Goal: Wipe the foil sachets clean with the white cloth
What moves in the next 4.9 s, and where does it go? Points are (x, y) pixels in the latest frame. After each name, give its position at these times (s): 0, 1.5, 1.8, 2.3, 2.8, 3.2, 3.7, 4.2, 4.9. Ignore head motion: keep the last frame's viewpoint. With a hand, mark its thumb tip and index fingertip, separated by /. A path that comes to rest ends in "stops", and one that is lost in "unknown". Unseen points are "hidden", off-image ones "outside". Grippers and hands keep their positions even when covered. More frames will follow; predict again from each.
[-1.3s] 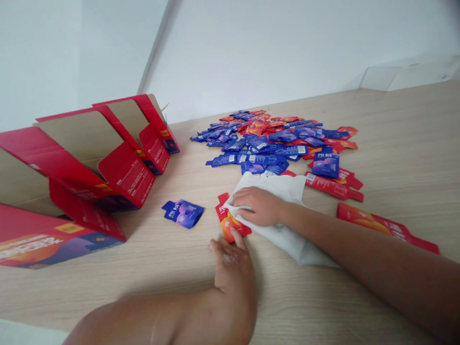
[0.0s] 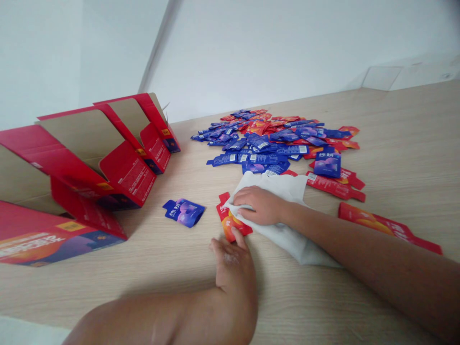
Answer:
right hand: (239, 213)/(236, 212) (239, 213)/(235, 212) (239, 213)/(235, 212) (237, 223)/(237, 225) (237, 223)/(237, 224) (238, 216)/(240, 217) stops

